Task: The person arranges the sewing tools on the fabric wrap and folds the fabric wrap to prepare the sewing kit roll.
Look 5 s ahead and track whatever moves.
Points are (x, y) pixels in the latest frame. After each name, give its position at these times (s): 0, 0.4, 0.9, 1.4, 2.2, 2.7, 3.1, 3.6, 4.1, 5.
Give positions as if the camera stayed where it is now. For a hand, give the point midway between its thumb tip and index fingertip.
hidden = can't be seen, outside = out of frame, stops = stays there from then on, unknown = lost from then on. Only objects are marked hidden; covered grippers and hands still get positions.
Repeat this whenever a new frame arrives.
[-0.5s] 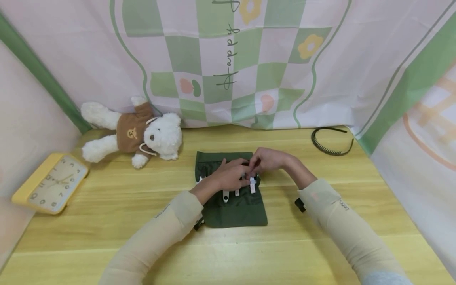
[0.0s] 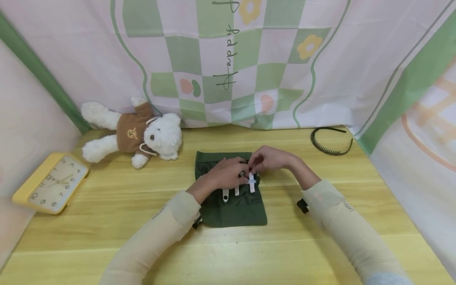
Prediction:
dark green fabric tool wrap: (230, 191) (230, 190) (230, 190) (230, 190) (229, 191) (229, 190) (232, 188) (232, 183) (233, 180) (232, 176)
small pale pink sewing tool: (252, 183) (252, 183) (252, 183) (252, 183) (252, 183) (251, 182) (252, 176) (249, 167) (246, 161) (237, 155)
left hand: (258, 180) (250, 170) (232, 158) (218, 152) (211, 152) (210, 153) (206, 157) (200, 164) (199, 170) (200, 189)
right hand: (260, 171) (265, 167) (275, 184) (277, 198) (275, 209) (276, 213) (282, 202) (284, 184) (286, 175) (279, 153)

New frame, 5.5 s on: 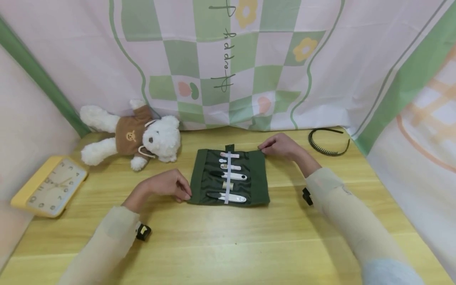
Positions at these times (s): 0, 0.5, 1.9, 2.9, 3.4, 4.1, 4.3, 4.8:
left hand: (199, 198) (200, 200) (206, 190) (212, 203) (210, 202) (210, 190) (208, 186) (209, 177)
right hand: (271, 150) (267, 147) (273, 163) (266, 201) (267, 203) (267, 193) (267, 186) (264, 172)

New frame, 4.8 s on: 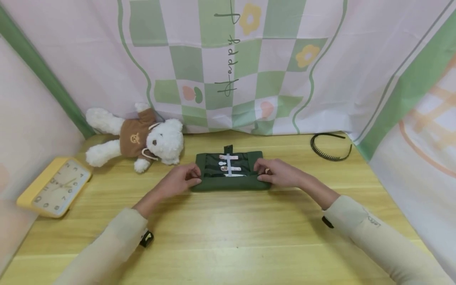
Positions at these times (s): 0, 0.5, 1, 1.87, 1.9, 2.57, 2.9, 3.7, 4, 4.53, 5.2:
small pale pink sewing tool: (229, 158) (228, 156) (227, 157) (230, 160) (230, 160) (230, 161) (230, 161) (231, 167) stops
left hand: (211, 180) (213, 189) (212, 194) (209, 182) (209, 181) (212, 176) (214, 180) (216, 179) (216, 176) (217, 173) (231, 177)
right hand: (266, 176) (265, 182) (266, 188) (267, 183) (267, 182) (267, 178) (267, 180) (267, 181) (268, 179) (266, 175) (266, 175)

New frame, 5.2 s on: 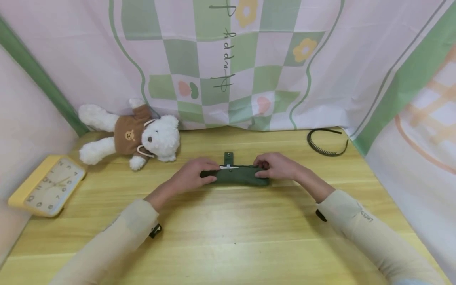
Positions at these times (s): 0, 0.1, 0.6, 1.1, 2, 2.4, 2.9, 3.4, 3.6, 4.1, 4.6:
right hand: (263, 172) (263, 172) (249, 156) (242, 154) (240, 154) (241, 156) (241, 163) (240, 169) (239, 173) stops

